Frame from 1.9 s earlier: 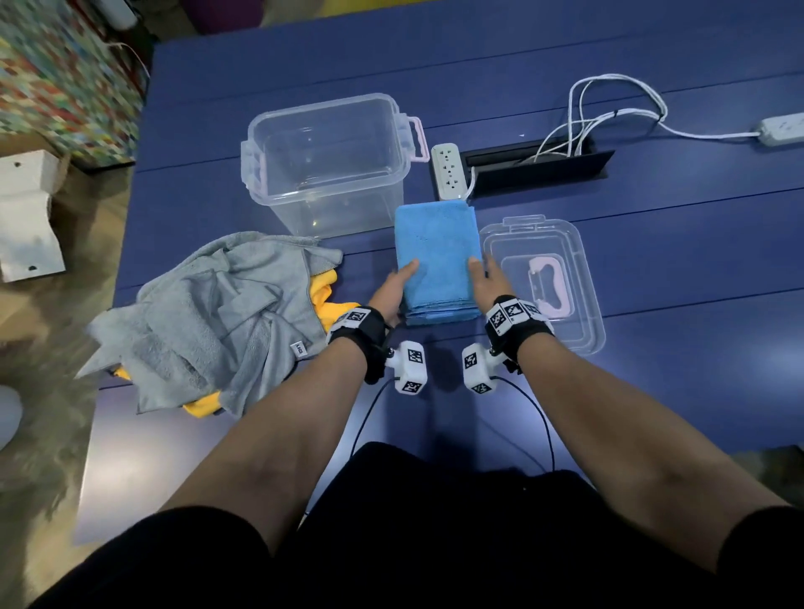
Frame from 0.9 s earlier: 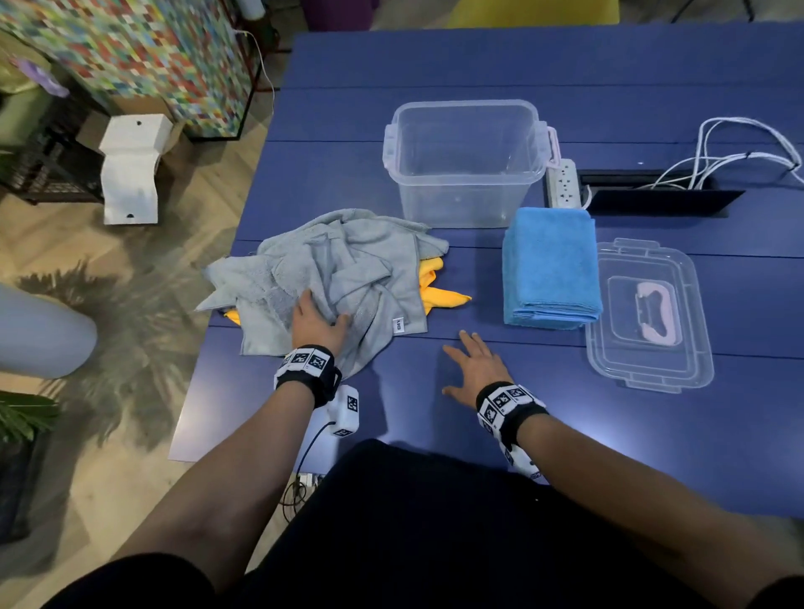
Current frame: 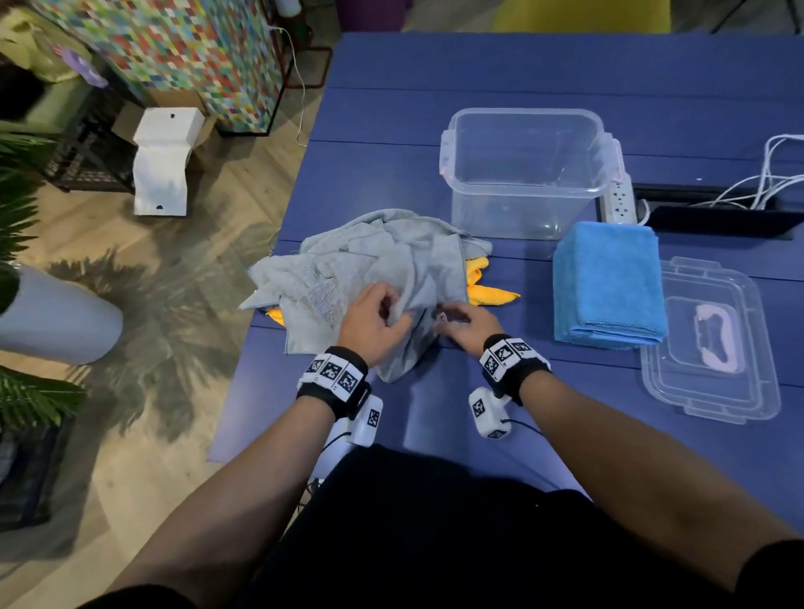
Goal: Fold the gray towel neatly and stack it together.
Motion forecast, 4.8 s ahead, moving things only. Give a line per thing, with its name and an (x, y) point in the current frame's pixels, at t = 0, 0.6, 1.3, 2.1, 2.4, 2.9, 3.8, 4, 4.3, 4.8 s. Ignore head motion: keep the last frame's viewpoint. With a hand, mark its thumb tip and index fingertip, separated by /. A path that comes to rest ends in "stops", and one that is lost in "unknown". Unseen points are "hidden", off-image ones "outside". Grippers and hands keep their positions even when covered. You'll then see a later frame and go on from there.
gray towel: (396, 289) (450, 331) (499, 389) (500, 389) (479, 316) (463, 321) (434, 292) (447, 275) (459, 279) (480, 274)
left hand: (408, 315)/(396, 311) (448, 352)/(433, 350) (460, 373)/(444, 376) (441, 372)/(437, 385) (402, 284)/(394, 307) (395, 315)/(394, 325) (333, 226)/(326, 239) (323, 218)/(312, 214) (349, 234)/(347, 213) (349, 247)/(349, 241)
right hand: (437, 325)/(439, 308) (507, 364)/(519, 367) (541, 404)/(543, 392) (572, 379)/(569, 385) (587, 301)/(568, 315) (532, 326)/(539, 343) (536, 296)/(546, 289) (605, 275)/(616, 269) (597, 296)/(606, 258) (635, 262)/(634, 268)

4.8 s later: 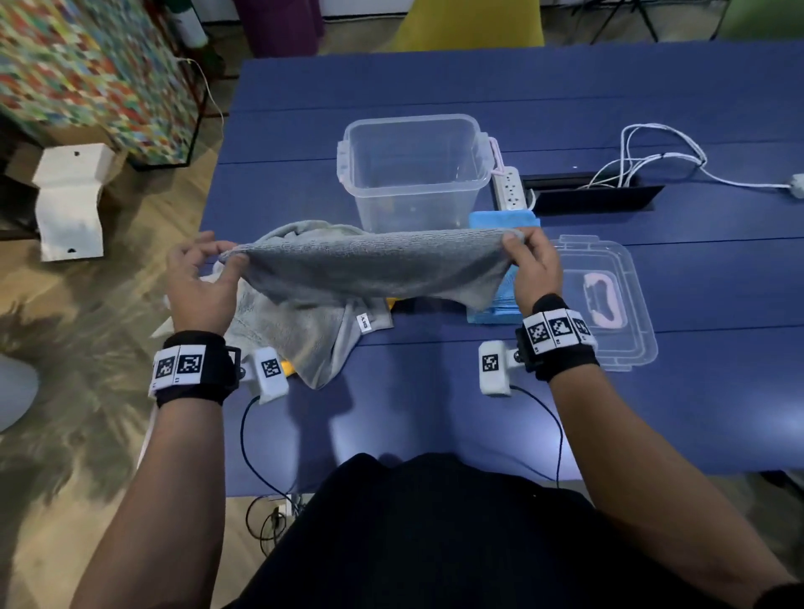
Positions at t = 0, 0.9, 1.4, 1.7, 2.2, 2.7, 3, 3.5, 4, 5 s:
gray towel: (374, 266) (440, 411) (436, 399) (434, 403) (431, 402) (430, 400) (449, 404) (464, 398) (468, 395) (477, 378)
left hand: (239, 254)/(236, 248) (347, 383)/(336, 396) (355, 376)/(342, 392) (348, 404)/(328, 400) (341, 373)/(331, 361) (348, 366)/(340, 365) (393, 353)/(377, 349) (400, 358)/(395, 353) (393, 350)/(382, 353) (416, 342)/(418, 319)
right hand: (499, 237)/(500, 243) (532, 375)/(534, 379) (527, 376)/(539, 377) (530, 384)/(538, 377) (499, 380)/(502, 352) (484, 379)/(483, 350) (437, 379)/(430, 360) (435, 384)/(441, 375) (431, 425)/(423, 391) (431, 394)/(435, 373)

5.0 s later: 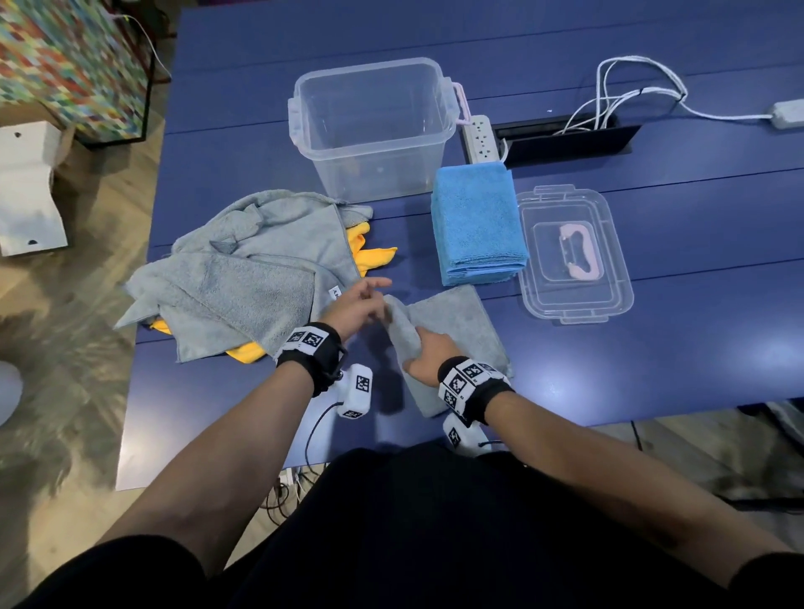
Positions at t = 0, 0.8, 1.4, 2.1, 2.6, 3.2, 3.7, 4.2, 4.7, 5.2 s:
gray towel: (450, 342) (456, 351) (469, 349) (481, 354) (490, 334) stops
gray towel: (251, 296) (251, 296) (251, 296) (251, 296) (251, 296) (251, 296) (251, 296) (267, 291) (263, 292) (293, 254)
left hand: (386, 310)/(388, 287) (426, 307)/(418, 317) (444, 298)/(427, 309) (465, 317)/(443, 311) (455, 301)/(444, 296) (481, 368)/(460, 303) (482, 368)/(454, 299) (254, 301)/(259, 280) (234, 292)/(216, 263) (248, 272)/(231, 267)
right hand: (406, 361)/(410, 340) (482, 351)/(484, 344) (498, 352)/(513, 354) (501, 348)/(516, 343) (516, 332)/(524, 333) (500, 355)/(491, 320) (497, 355)/(487, 321) (365, 333)/(386, 333) (281, 301)/(304, 292) (343, 200)/(338, 184)

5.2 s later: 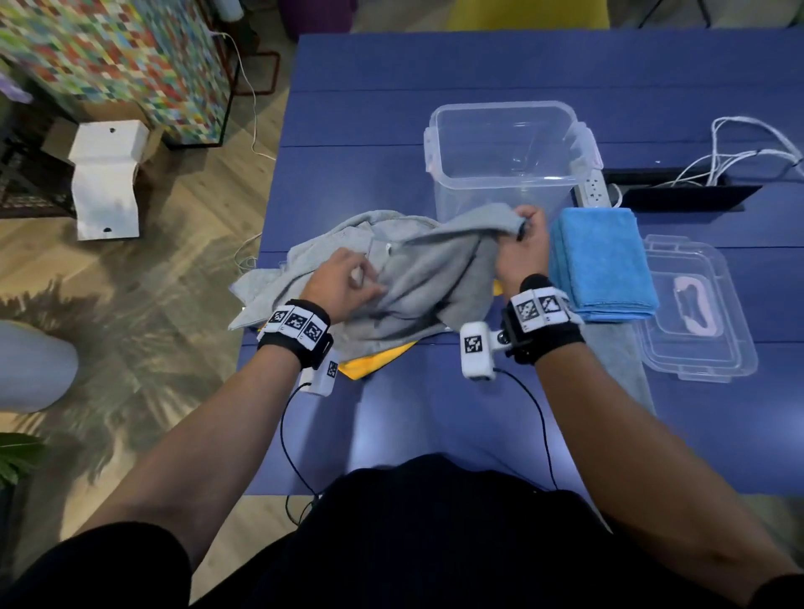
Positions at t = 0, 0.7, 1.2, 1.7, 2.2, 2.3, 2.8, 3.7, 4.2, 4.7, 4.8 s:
gray towel: (421, 276) (534, 266) (505, 227) (441, 400) (441, 396) (440, 400) (437, 412) (429, 407) (463, 406) (468, 399) (470, 398)
left hand: (384, 290)/(367, 284) (455, 316)/(440, 306) (349, 203)/(339, 190) (379, 434)/(365, 418) (330, 403)/(327, 387) (339, 395)/(331, 385) (338, 395)/(330, 400) (338, 388)/(322, 396) (404, 384)/(392, 386) (404, 363)/(398, 356) (413, 363)/(404, 358)
right hand: (501, 231)/(507, 217) (607, 183)/(626, 190) (677, 163)/(659, 163) (521, 412)/(526, 417) (541, 362)/(540, 372) (541, 367)/(541, 379) (539, 366)/(544, 382) (498, 384)/(512, 354) (453, 390)/(440, 383) (431, 408)/(448, 414) (437, 414)/(450, 420)

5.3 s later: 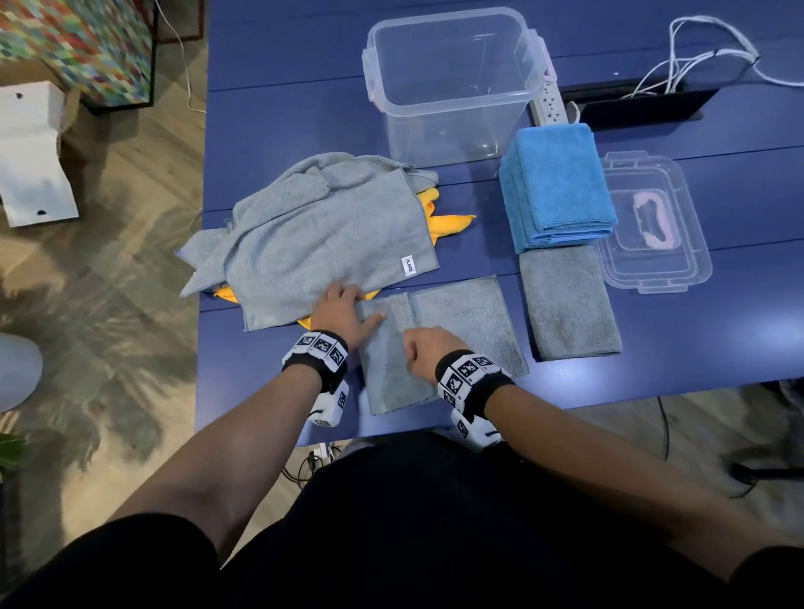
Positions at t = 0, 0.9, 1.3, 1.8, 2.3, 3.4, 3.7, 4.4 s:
gray towel: (440, 337) (451, 326) (463, 334) (470, 331) (474, 336) (456, 338) (471, 328) (581, 303)
left hand: (382, 317)/(360, 306) (378, 309)/(392, 279) (436, 307)/(441, 289) (451, 288)/(437, 294) (461, 299)/(483, 279) (449, 312)/(425, 328) (457, 307)/(458, 297) (562, 277)/(539, 282)
right hand: (422, 370)/(416, 363) (423, 353)/(421, 335) (480, 338)/(471, 327) (501, 341)/(507, 335) (506, 335)/(509, 322) (488, 331)/(488, 318) (492, 294)/(490, 307) (613, 269)/(617, 263)

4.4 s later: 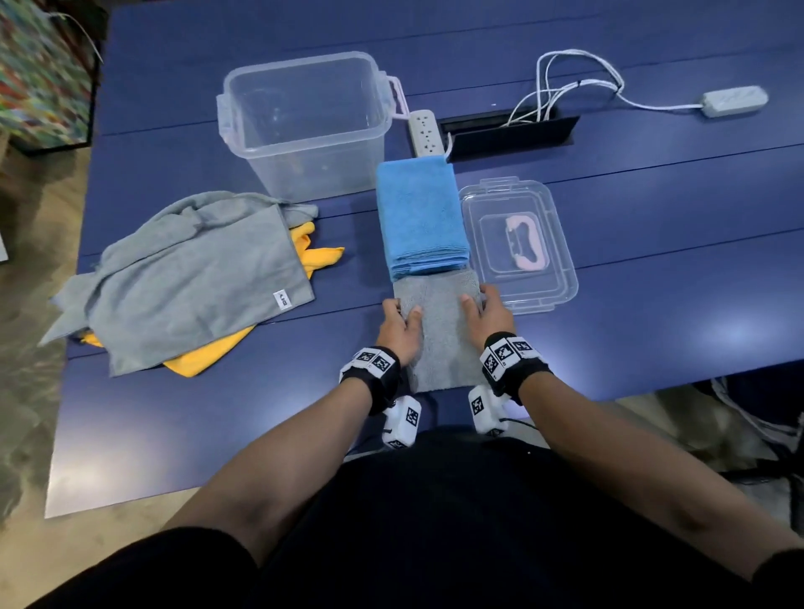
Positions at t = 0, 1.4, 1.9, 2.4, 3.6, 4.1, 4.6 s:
gray towel: (201, 286) (201, 286) (201, 286) (201, 286) (196, 281) (192, 265) (262, 311)
left hand: (419, 305)/(404, 309) (441, 374)/(423, 297) (439, 372)/(424, 303) (303, 319)/(296, 310) (156, 325)/(139, 321) (175, 305)/(177, 293) (229, 396)/(243, 359)
right hand: (466, 295)/(477, 288) (453, 332)/(444, 294) (433, 321)/(447, 284) (383, 321)/(400, 312) (259, 299)/(273, 301) (265, 271)/(245, 248) (369, 340)/(378, 350)

